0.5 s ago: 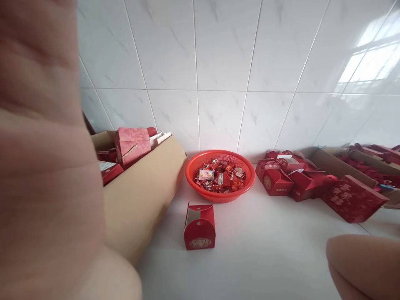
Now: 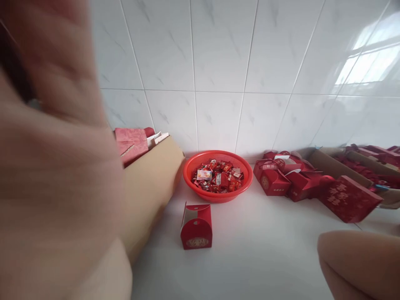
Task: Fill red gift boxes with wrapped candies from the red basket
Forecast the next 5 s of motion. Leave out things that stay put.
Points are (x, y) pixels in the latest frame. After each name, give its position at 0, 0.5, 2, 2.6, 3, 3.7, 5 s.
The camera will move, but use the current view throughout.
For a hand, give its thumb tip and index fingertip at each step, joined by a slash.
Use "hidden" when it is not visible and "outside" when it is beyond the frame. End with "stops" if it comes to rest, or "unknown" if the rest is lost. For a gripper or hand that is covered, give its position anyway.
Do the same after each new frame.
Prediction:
small red gift box with arched flaps: (196, 227) (198, 231) (208, 234) (211, 231) (213, 230) (210, 225) (210, 225)

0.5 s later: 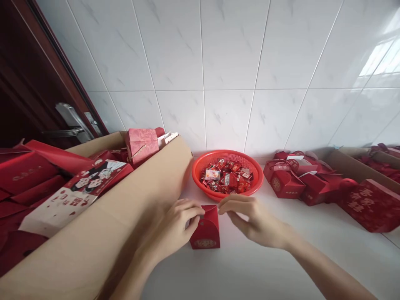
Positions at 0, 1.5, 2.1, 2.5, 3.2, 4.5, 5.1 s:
small red gift box with arched flaps: (206, 228) (216, 233) (219, 230) (221, 229) (218, 224) stops
left hand: (197, 213)/(207, 216) (212, 240)/(211, 202) (215, 224)/(211, 207) (217, 208)/(218, 202) (217, 194)/(219, 186) (225, 168)/(222, 164) (220, 166)/(223, 160)
right hand: (226, 213)/(214, 218) (225, 239)/(227, 216) (226, 216)/(231, 212) (240, 197)/(239, 203) (231, 159)/(230, 168) (231, 172)/(233, 173) (228, 164)/(228, 169)

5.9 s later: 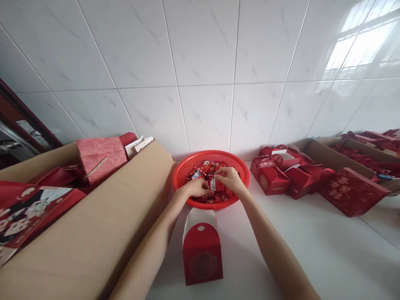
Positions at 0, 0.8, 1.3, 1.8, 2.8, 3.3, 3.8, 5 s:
white and pink candy packet: (197, 175) (195, 177) (203, 175) (204, 167) (205, 169) (203, 169) (208, 171) (219, 184)
left hand: (214, 196)/(208, 197) (195, 168)/(198, 166) (200, 177)/(201, 177) (201, 168)/(199, 162) (203, 170)/(203, 167) (197, 170)/(195, 169) (209, 172)/(205, 171) (212, 165)/(213, 155)
right hand: (215, 176)/(214, 178) (215, 169)/(220, 170) (220, 169)/(223, 169) (218, 169)/(222, 170) (218, 169)/(222, 171) (219, 169)/(223, 171) (221, 166)/(224, 167) (220, 164)/(222, 168)

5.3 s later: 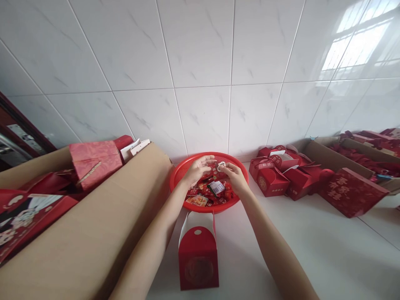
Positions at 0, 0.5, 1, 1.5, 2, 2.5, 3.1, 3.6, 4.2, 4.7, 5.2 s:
dark red candy packet with round white emblem: (221, 167) (227, 169) (231, 171) (228, 173) stops
white and pink candy packet: (217, 187) (217, 187) hidden hidden hidden hidden (196, 172) stops
orange and gold candy packet: hidden hidden hidden hidden hidden hidden hidden (210, 162) (200, 177) stops
left hand: (214, 168)/(217, 158) (219, 188)/(212, 186) unknown
right hand: (219, 165)/(221, 170) (228, 163)/(227, 164) (229, 165)/(229, 166) (227, 167)/(228, 165) (223, 168)/(225, 168) stops

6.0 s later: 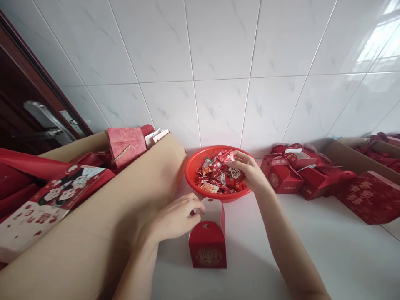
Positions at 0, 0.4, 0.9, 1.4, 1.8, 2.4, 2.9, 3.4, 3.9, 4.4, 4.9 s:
small red gift box with arched flaps: (208, 239) (219, 245) (218, 226) (211, 236) (212, 233) (213, 231) (212, 230) (212, 230) (210, 230) (212, 239) (211, 245)
dark red candy packet with round white emblem: (234, 172) (237, 182) (239, 194) (229, 205) (222, 212) (229, 218) (223, 214) (206, 201) (206, 204) (207, 205) (212, 224)
red floral candy packet: (223, 160) (221, 168) (218, 186) (213, 214) (208, 233) (208, 233) hidden hidden hidden hidden hidden
red floral candy packet: (229, 156) (228, 165) (223, 177) (215, 203) (197, 198) (209, 203) (204, 222) stops
small red wrapped candy: (221, 203) (223, 232) (223, 232) hidden hidden hidden hidden hidden hidden hidden hidden
left hand: (198, 216)/(204, 217) (208, 244)/(213, 220) (209, 211)/(222, 206) (204, 242)/(221, 211) (202, 238)/(218, 213) (201, 237)/(220, 201) (202, 234)/(218, 201) (212, 224)/(203, 219) (193, 223)/(202, 212) (197, 226)/(205, 210) (197, 211)/(198, 218)
right hand: (227, 162)/(228, 160) (225, 173)/(227, 170) (227, 186)/(226, 181) (220, 214)/(210, 214) (211, 209)/(205, 206) (222, 210)/(216, 207) (219, 203)/(210, 205) (210, 191)/(201, 196) (207, 194)/(199, 198) (209, 197)/(205, 204) (223, 215)/(212, 223)

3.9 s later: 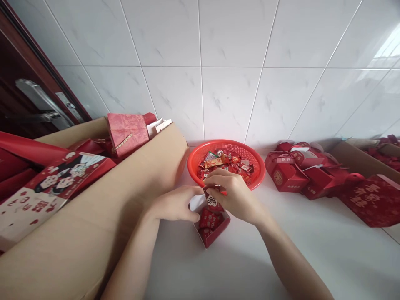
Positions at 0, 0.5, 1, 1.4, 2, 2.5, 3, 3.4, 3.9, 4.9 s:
small red gift box with arched flaps: (211, 223) (213, 232) (212, 238) (212, 239) (208, 238) (209, 238) (209, 246) (213, 237) (212, 235) (220, 228)
dark red candy packet with round white emblem: (212, 200) (213, 200) (217, 220) (212, 228) (207, 234) (209, 240) hidden hidden hidden (208, 223)
left hand: (196, 217)/(205, 206) (200, 220)/(208, 205) (200, 206)/(201, 213) (197, 226)/(199, 225) (196, 232)/(209, 224) (197, 233)/(210, 223) (192, 236)/(207, 223) (194, 232)/(199, 225) (196, 233)/(203, 221) (202, 232)/(217, 219)
right hand: (212, 189)/(204, 193) (214, 193)/(209, 199) (227, 211)/(216, 219) (218, 219)/(216, 232) (212, 232)/(211, 235) (219, 238)/(218, 242) (215, 240)/(211, 243) (214, 220)/(215, 226) (218, 223)/(213, 233) (247, 244)/(233, 243)

